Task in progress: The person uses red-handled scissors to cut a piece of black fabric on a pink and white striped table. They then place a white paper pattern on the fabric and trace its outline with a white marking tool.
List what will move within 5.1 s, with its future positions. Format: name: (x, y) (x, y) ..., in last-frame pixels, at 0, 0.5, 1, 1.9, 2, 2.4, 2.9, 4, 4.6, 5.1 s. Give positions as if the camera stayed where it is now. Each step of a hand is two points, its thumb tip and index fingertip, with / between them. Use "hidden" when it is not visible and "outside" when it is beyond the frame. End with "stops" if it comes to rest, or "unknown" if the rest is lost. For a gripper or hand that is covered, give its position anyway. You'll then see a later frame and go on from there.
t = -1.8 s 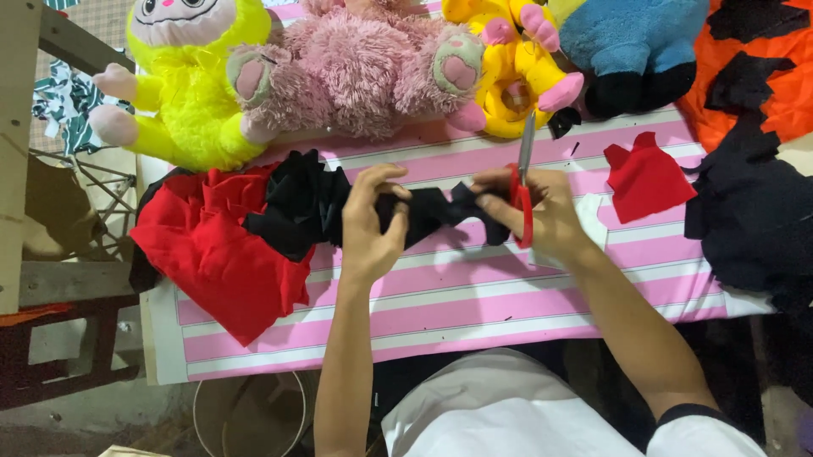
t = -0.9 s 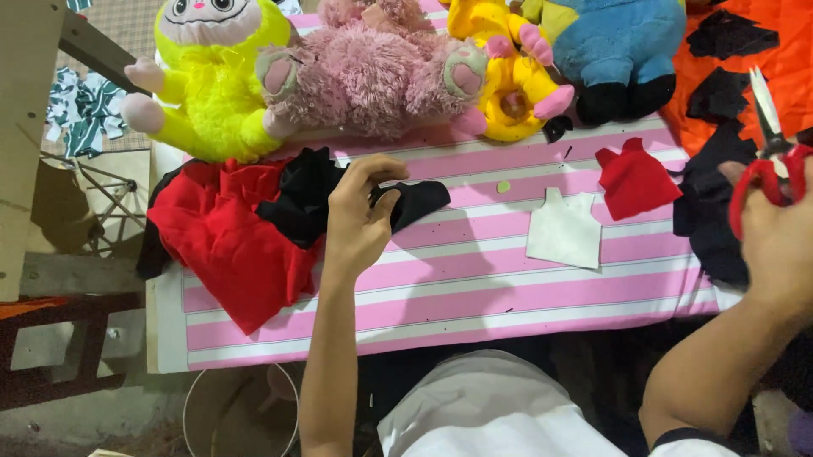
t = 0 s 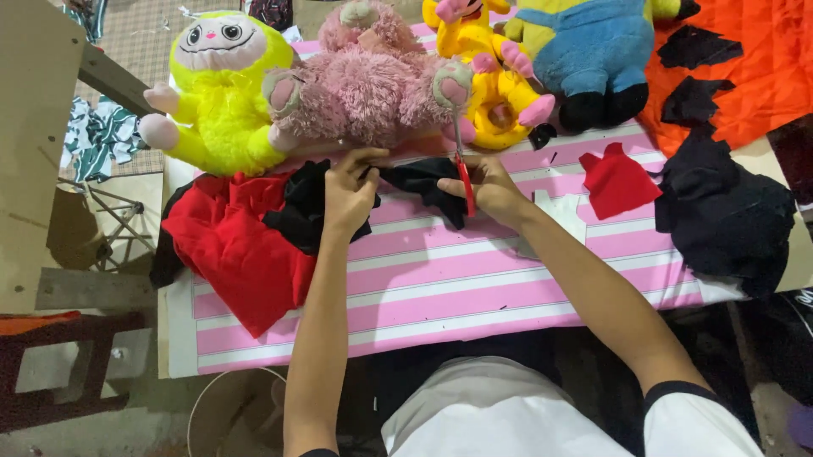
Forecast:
red-handled scissors: (462, 165) (458, 160) (458, 160) (460, 177) (468, 187) (482, 215) (482, 218) (499, 210) (475, 244) (472, 271)
black fabric strip: (422, 180) (427, 181) (420, 175) (408, 190) (411, 200) (422, 227) (427, 228) (440, 225) (421, 210) (422, 219)
left hand: (377, 170)/(385, 150) (402, 175)/(409, 165) (378, 165)/(381, 150) (369, 193)/(383, 147) (367, 205)/(376, 153) (382, 241)/(394, 188) (378, 241)/(389, 197) (394, 229)/(409, 197) (460, 264)/(446, 238) (417, 268)/(432, 242)
right hand: (432, 185)/(434, 174) (434, 182)/(435, 169) (435, 180)/(434, 167) (447, 208)/(464, 203) (457, 220)/(475, 216) (476, 236)/(487, 237) (479, 234)/(484, 232) (474, 223)/(487, 224) (476, 262)/(479, 250) (479, 292)/(472, 269)

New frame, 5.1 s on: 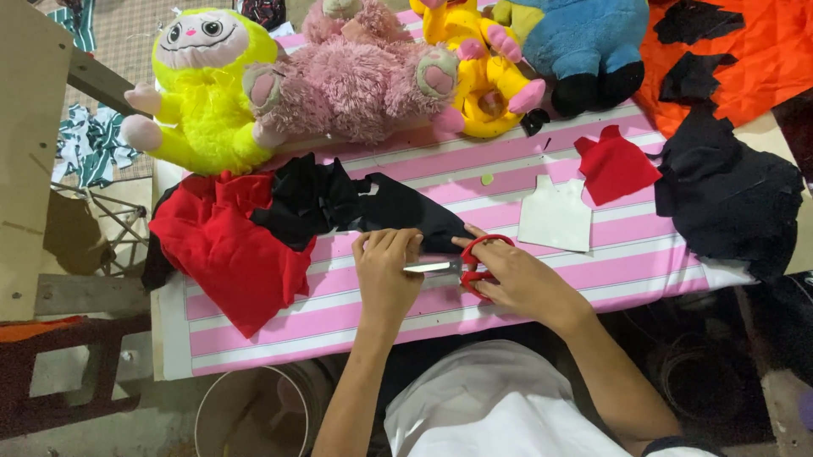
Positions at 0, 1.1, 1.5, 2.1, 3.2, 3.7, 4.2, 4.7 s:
red-handled scissors: (460, 267) (545, 217) (545, 208) (578, 182) (567, 186) (569, 183) (561, 192) (556, 193)
black fabric strip: (406, 215) (425, 215) (424, 209) (415, 208) (427, 213) (419, 213) stops
white paper vest pattern: (556, 216) (556, 216) (538, 207) (543, 205) (549, 219) stops
left hand: (407, 264)/(420, 237) (446, 250)/(426, 168) (393, 202)/(388, 170) (358, 191)/(367, 173) (417, 221)/(427, 205) (452, 249)/(485, 236) (461, 249)/(485, 237) (433, 233)/(477, 217)
right hand: (468, 287)/(460, 264) (549, 237)/(554, 220) (556, 232)/(557, 214) (569, 204)/(588, 212) (571, 218)/(577, 203) (559, 215)/(577, 203) (568, 218)/(583, 198) (565, 214)/(576, 193)

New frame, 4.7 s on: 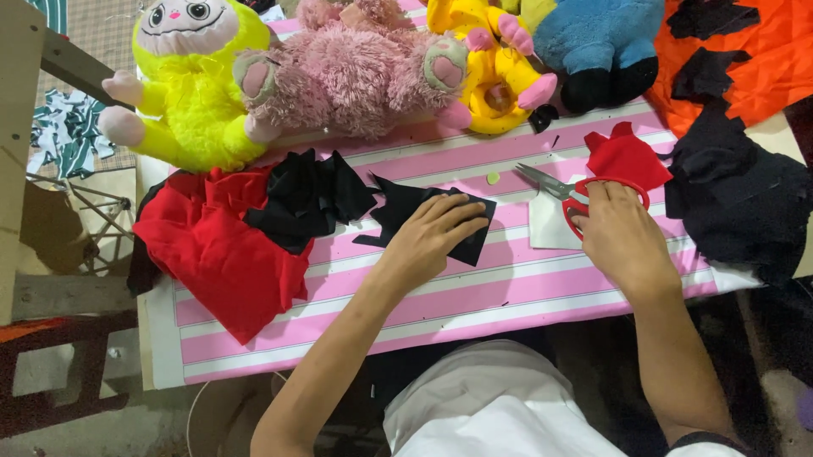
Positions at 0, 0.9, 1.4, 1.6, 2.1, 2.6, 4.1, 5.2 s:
red-handled scissors: (567, 193) (568, 185) (466, 223) (466, 209) (452, 188) (441, 201) (555, 187) (409, 180)
black fabric strip: (426, 218) (441, 223) (424, 212) (421, 216) (427, 216) (427, 205) stops
white paper vest pattern: (558, 218) (547, 209) (552, 205) (552, 205) (552, 205) (552, 205) (563, 224) (426, 216)
left hand: (439, 235)/(486, 219) (398, 217)/(438, 187) (382, 197)/(401, 183) (379, 215)/(393, 191) (378, 231)/(386, 209) (398, 234)/(403, 216) (372, 203)/(393, 182) (399, 214)/(404, 196)
right hand: (576, 215)/(587, 193) (565, 208)/(579, 183) (487, 234)/(478, 213) (494, 218)/(478, 195) (483, 196)/(461, 175) (458, 214)/(454, 190) (567, 209)/(564, 188) (435, 195)/(423, 177)

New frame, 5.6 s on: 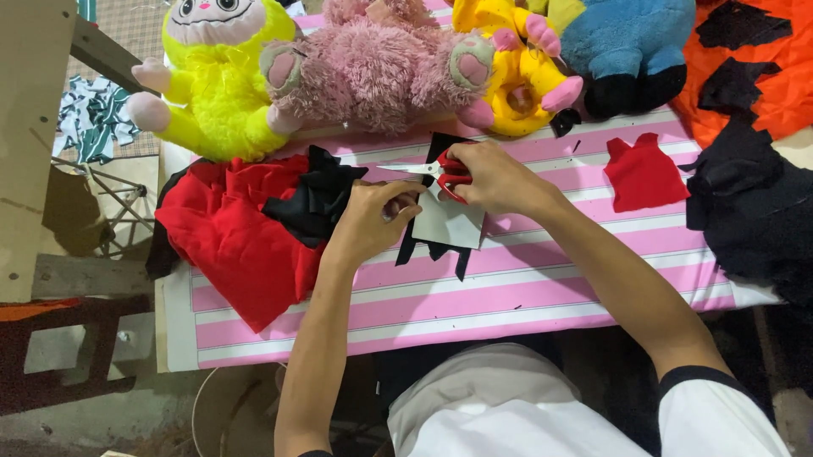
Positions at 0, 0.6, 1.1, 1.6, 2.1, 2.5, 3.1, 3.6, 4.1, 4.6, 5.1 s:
red-handled scissors: (434, 170) (429, 178) (428, 183) (517, 160) (592, 187) (598, 184) stops
left hand: (420, 210)/(427, 191) (414, 214)/(421, 193) (428, 227)/(429, 210) (429, 223)/(443, 218) (414, 218)/(448, 219) (429, 218)/(446, 219) (409, 220)/(420, 208) (437, 230)/(445, 215) (437, 230)/(444, 221) (432, 234)/(447, 215) (430, 225)/(452, 216)
right hand: (456, 192)/(447, 168) (450, 195)/(442, 169) (455, 198)/(446, 168) (525, 199)/(531, 181) (610, 204)/(623, 210) (474, 232)/(464, 201) (457, 238)/(443, 204) (456, 239)/(441, 205) (501, 178)/(496, 161) (521, 191)/(519, 174) (523, 183)/(518, 172)

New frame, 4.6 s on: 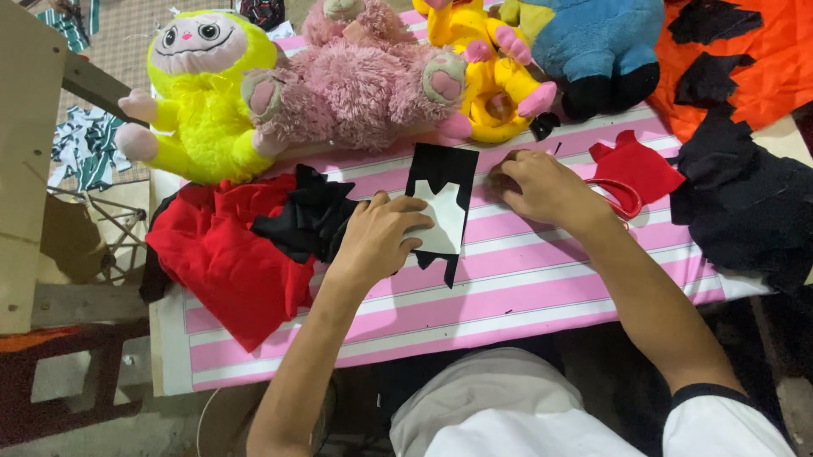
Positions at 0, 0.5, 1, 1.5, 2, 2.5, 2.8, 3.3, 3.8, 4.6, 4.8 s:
small pale marking chalk: (494, 180) (493, 178) (405, 243) (402, 241) (402, 241) (412, 241) (427, 246) (457, 254) (478, 210) (461, 187) (462, 185)
left hand: (416, 245)/(430, 224) (416, 235)/(436, 225) (414, 231)/(423, 227) (399, 223)/(418, 225) (397, 223)/(417, 226) (404, 226)/(421, 229) (413, 228)/(425, 225) (413, 229)/(432, 222) (413, 235)/(436, 223) (418, 225)/(458, 211) (415, 222)/(456, 212)
right hand: (501, 197)/(498, 181) (503, 190)/(498, 178) (416, 255)/(404, 245) (400, 251)/(411, 253) (425, 251)/(409, 251) (436, 255)/(414, 246) (438, 256)/(429, 249) (460, 261)/(459, 256) (479, 220)/(477, 208) (468, 189)/(464, 180) (468, 186)/(465, 177)

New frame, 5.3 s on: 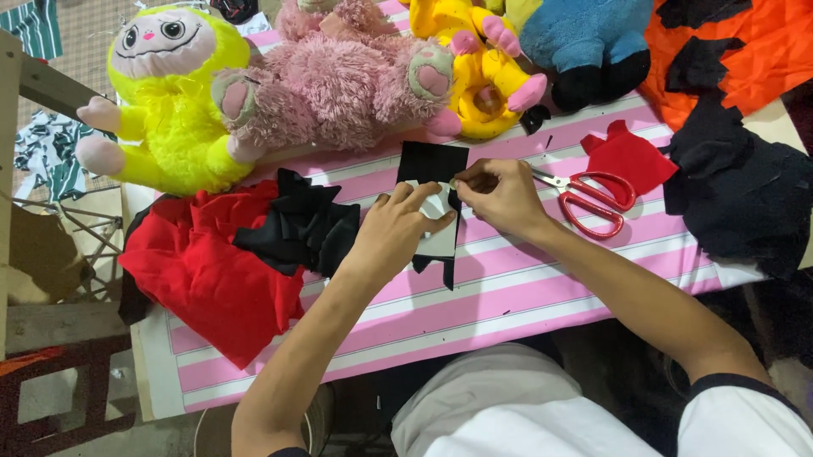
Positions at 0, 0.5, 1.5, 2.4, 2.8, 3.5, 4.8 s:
small pale marking chalk: (452, 184) (451, 185) (451, 190) (448, 190) (455, 196) (454, 184) (456, 201)
right hand: (455, 185)/(456, 177) (456, 185)/(451, 177) (449, 195)/(453, 189) (462, 189)/(450, 182) (460, 196)/(451, 188) (455, 185)/(454, 178) (457, 202)/(454, 198)

